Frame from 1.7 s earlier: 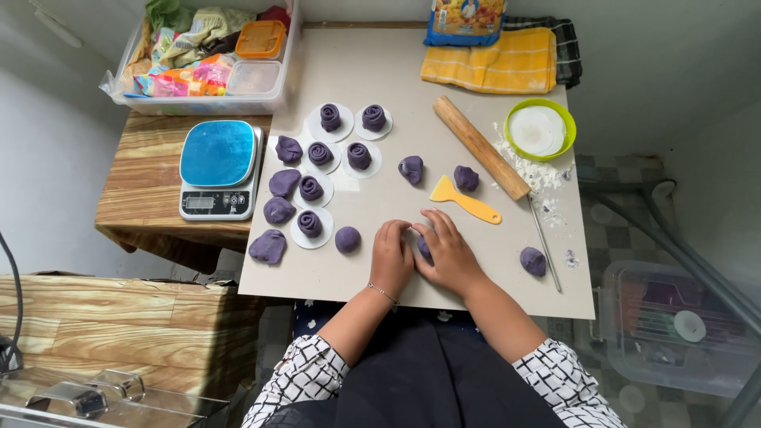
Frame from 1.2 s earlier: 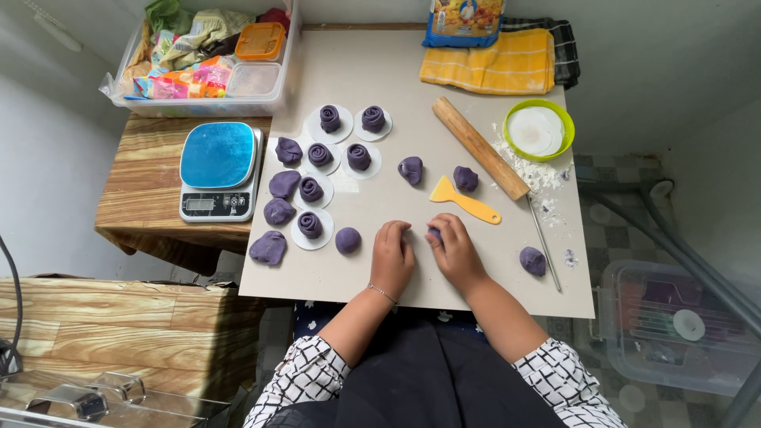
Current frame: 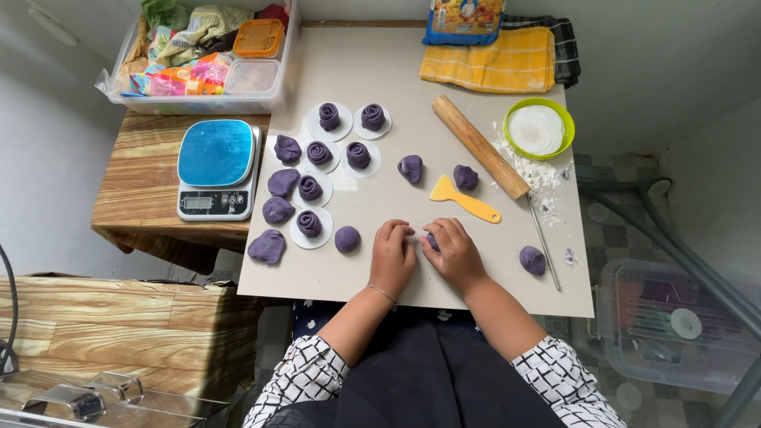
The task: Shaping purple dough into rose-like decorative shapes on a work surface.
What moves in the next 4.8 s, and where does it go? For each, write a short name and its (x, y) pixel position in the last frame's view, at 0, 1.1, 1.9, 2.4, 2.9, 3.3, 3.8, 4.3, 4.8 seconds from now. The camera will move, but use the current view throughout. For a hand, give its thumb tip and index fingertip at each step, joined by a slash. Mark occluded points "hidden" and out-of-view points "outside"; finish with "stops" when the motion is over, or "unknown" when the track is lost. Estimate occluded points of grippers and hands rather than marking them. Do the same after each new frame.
purple dough ball: (434, 241) (445, 249) (444, 247) (445, 249) (446, 250) (433, 246) (418, 242) (445, 252) (427, 241)
left hand: (404, 241)/(411, 235) (405, 241)/(411, 240) (405, 241)/(411, 240) (405, 242)/(411, 239) (405, 242)/(411, 239) (405, 241)/(412, 240) (393, 245)/(401, 224) (396, 245)/(404, 223) (399, 243)/(406, 229)
right hand: (422, 238)/(424, 228) (429, 234)/(441, 253) (426, 234)/(435, 247) (428, 235)/(438, 250) (433, 236)/(444, 254) (425, 236)/(432, 249) (412, 253)/(410, 231) (429, 243)/(437, 253) (426, 236)/(419, 230)

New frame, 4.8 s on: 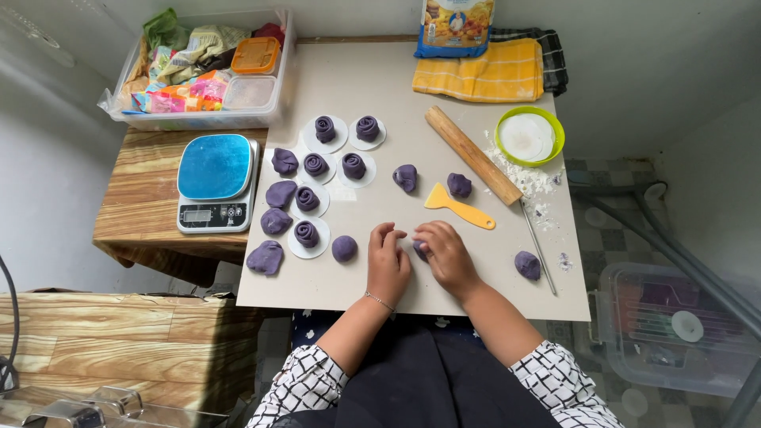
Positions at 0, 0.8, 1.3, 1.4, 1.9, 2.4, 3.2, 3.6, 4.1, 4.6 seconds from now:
purple dough ball: (422, 248) (443, 251) (444, 260) (443, 258) (436, 245) (439, 247) (430, 242) (434, 247) (434, 247) (422, 246)
purple dough ball: (459, 185) (459, 185) (459, 185) (459, 185) (459, 185) (459, 185) (459, 185) (458, 198) (456, 212) (459, 232)
right hand: (421, 243)/(414, 237) (425, 239)/(429, 240) (428, 244)/(443, 267) (431, 238)/(445, 263) (459, 226)/(449, 217) (419, 245)/(425, 236) (427, 245)/(420, 220) (441, 194)/(445, 171) (453, 222)/(441, 217) (424, 262)/(421, 231)

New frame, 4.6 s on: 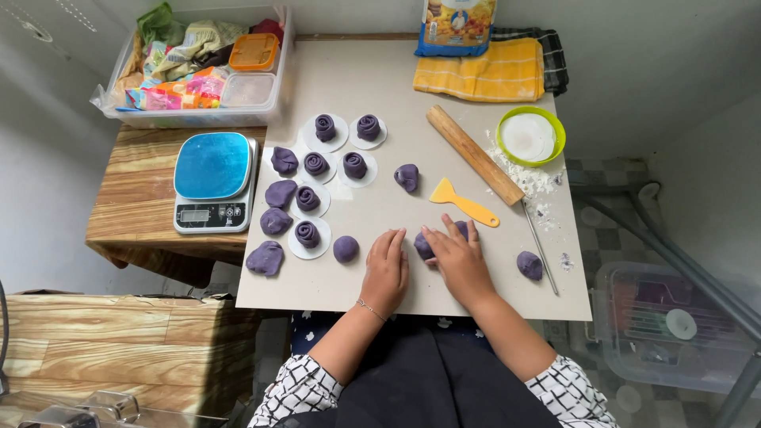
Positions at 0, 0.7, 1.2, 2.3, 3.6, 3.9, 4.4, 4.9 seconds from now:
purple dough ball: (424, 245) (395, 239) (375, 234) stops
purple dough ball: (461, 231) (458, 227) (428, 242) (432, 248) hidden (417, 248) (427, 245) (441, 245)
left hand: (400, 255)/(404, 232) (405, 261)/(405, 234) (417, 268)/(428, 248) (420, 269)/(424, 238) (400, 259)/(404, 231) stops
right hand: (426, 260)/(423, 229) (458, 243)/(446, 221) (424, 250)/(427, 234) (565, 195)/(560, 200) (412, 259)/(411, 236) (412, 255)/(414, 233) (412, 235)/(408, 234) (425, 231)/(435, 250)

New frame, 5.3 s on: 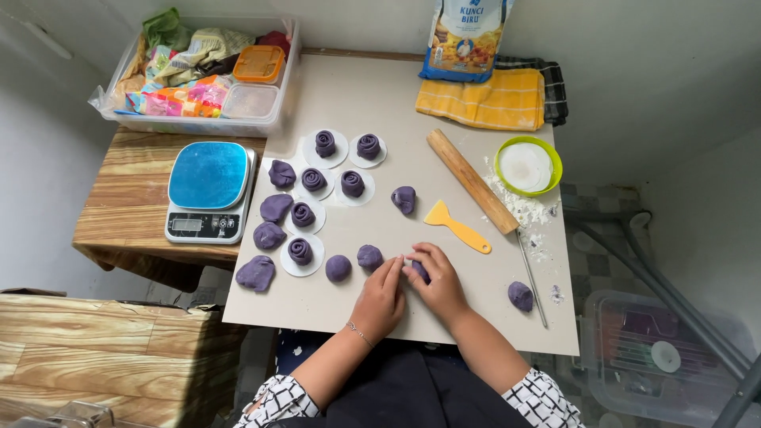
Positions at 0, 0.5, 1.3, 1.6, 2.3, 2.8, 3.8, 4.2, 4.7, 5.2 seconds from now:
purple dough ball: (420, 271) (412, 271) (442, 276) (434, 283) (426, 279) (436, 274) (430, 276) (440, 280) (430, 271) (435, 278)
right hand: (406, 269)/(409, 257) (408, 276)/(405, 261) (428, 262)/(428, 269) (407, 273)/(420, 286) (411, 277)/(428, 270) (423, 260)/(415, 260) (408, 266)/(410, 265) (415, 265)/(426, 285) (417, 270)/(428, 259) (415, 266)/(423, 275)

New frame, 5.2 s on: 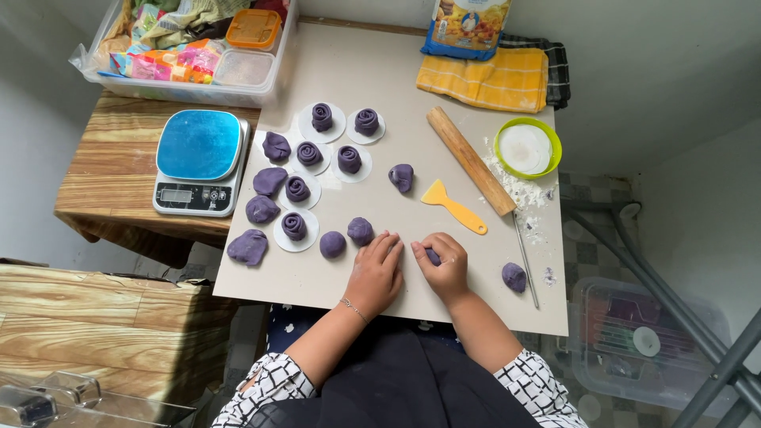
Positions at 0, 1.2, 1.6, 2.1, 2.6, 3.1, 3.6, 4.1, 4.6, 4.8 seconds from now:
purple dough ball: (433, 256) hidden (415, 243) (416, 244) (416, 241) (402, 226) stops
purple dough ball: (402, 177) (402, 177) (402, 177) (402, 173) (440, 211) (448, 247) stops
left hand: (395, 267)/(402, 243) (391, 265)/(397, 241) (390, 264)/(396, 240) (400, 280)/(413, 267) (415, 284)/(423, 261) (415, 276)/(411, 237) stops
right hand: (414, 243)/(421, 253) (410, 240)/(405, 229) (425, 227)/(410, 205) (388, 192)/(389, 172) (435, 214)/(431, 205) (508, 206)/(529, 190) (548, 212)/(541, 218) (437, 255)/(430, 235) (440, 256)/(438, 236) (438, 255)/(449, 239)

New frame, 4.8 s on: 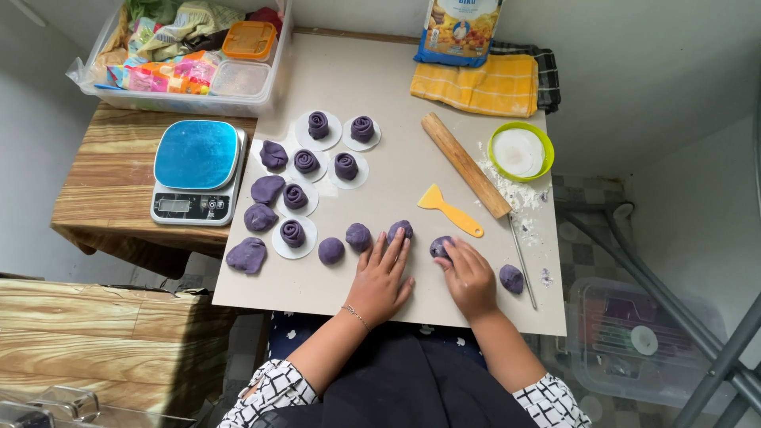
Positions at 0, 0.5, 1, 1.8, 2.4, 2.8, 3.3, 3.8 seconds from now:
right hand: (435, 258)/(445, 242) (448, 249)/(446, 242) (436, 252)/(436, 232) (440, 253)/(456, 228) (520, 218)/(517, 219) (433, 275)/(447, 248) (434, 268)/(438, 260) (420, 268)/(437, 241)

